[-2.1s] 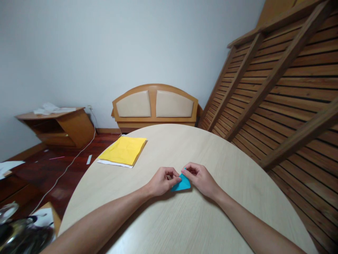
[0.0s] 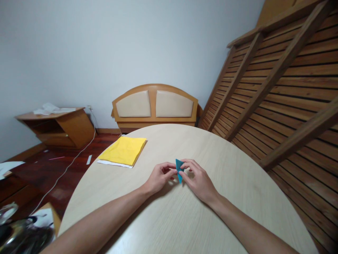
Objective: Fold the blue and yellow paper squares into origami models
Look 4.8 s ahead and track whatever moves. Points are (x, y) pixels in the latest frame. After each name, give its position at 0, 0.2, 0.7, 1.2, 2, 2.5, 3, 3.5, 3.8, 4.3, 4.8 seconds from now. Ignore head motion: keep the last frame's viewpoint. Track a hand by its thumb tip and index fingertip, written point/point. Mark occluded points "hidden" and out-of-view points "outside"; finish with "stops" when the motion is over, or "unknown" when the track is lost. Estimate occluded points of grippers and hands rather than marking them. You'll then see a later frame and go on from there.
right hand: (181, 172)/(180, 170) (180, 174)/(180, 169) (179, 175)/(180, 168) (180, 175)/(180, 167) (182, 173)/(180, 166) (186, 169)/(181, 164) (185, 169)/(178, 166) (183, 173)/(177, 168) (178, 176)/(179, 161) (178, 175)/(178, 164) (178, 173)/(179, 164)

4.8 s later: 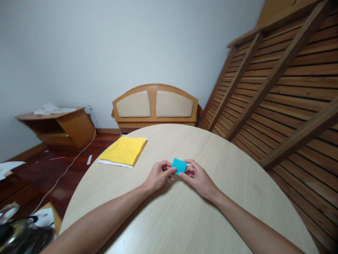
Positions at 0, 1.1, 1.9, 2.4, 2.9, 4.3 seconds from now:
blue origami paper: (179, 167) (183, 172) (183, 179) (183, 176) (184, 174) (181, 175)
left hand: (179, 168)/(175, 170) (181, 174)/(179, 178) (179, 175)/(180, 179) (180, 175)/(178, 179) (181, 178)/(177, 182) (179, 172)/(180, 174)
right hand: (179, 173)/(180, 164) (179, 179)/(178, 173) (181, 171)/(182, 174) (183, 168)/(183, 172) (184, 165)/(185, 168) (181, 172)/(180, 173)

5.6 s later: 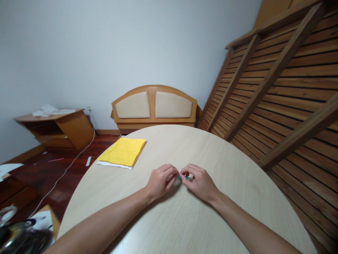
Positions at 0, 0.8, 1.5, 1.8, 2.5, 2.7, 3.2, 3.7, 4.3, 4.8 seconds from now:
left hand: (175, 175)/(178, 177) (176, 173)/(177, 175) (176, 173)/(176, 174) (176, 173)/(177, 174) (176, 173)/(176, 174) (175, 172)/(176, 174) (175, 172)/(176, 174) (175, 175)/(177, 176) (173, 170)/(175, 171) (174, 170)/(177, 169)

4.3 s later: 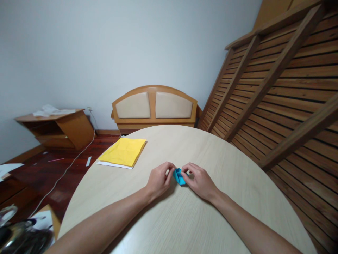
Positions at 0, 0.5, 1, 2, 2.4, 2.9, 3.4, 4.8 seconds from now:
left hand: (173, 170)/(176, 171) (174, 170)/(178, 169) (175, 172)/(179, 170) (174, 170)/(178, 170) (172, 167)/(174, 169) (174, 182)/(184, 175) (177, 177)/(178, 177) (172, 177)/(176, 174)

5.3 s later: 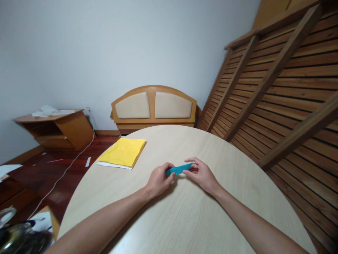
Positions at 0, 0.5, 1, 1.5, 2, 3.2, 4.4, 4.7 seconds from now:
blue origami paper: (179, 169) (179, 169) (178, 167) (177, 164) (179, 163) (180, 163) (194, 146) (209, 143)
left hand: (173, 174)/(175, 171) (177, 174)/(176, 171) (176, 172)/(175, 167) (176, 168)/(172, 162) (177, 169)/(175, 162) (171, 166)/(172, 164) (173, 165)/(173, 161) (173, 166)/(174, 164)
right hand: (182, 172)/(184, 163) (178, 173)/(182, 165) (182, 167)/(185, 160) (176, 166)/(179, 157) (178, 166)/(181, 157) (183, 165)/(183, 157) (202, 152)/(203, 153) (215, 148)/(216, 149)

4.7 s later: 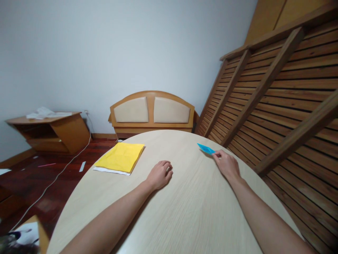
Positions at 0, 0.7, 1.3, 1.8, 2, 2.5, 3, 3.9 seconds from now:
blue origami paper: (207, 150) (221, 150) (217, 150) (221, 152) stops
yellow paper square: (121, 157) (121, 157) (121, 157) (121, 157) (121, 157) (125, 156) (163, 165) (185, 188)
left hand: (172, 172)/(173, 170) (172, 172)/(173, 170) (172, 172)/(173, 169) (161, 162)/(160, 156) (152, 160)/(146, 153) (150, 158)/(145, 150) (181, 180)/(182, 179) (182, 191)/(183, 175)
right hand: (213, 154)/(214, 155) (224, 155)/(225, 155) (214, 156)/(214, 152) (190, 170)/(189, 163) (190, 170)/(189, 163) (190, 170)/(189, 163) (197, 160)/(193, 158) (184, 171)/(181, 168)

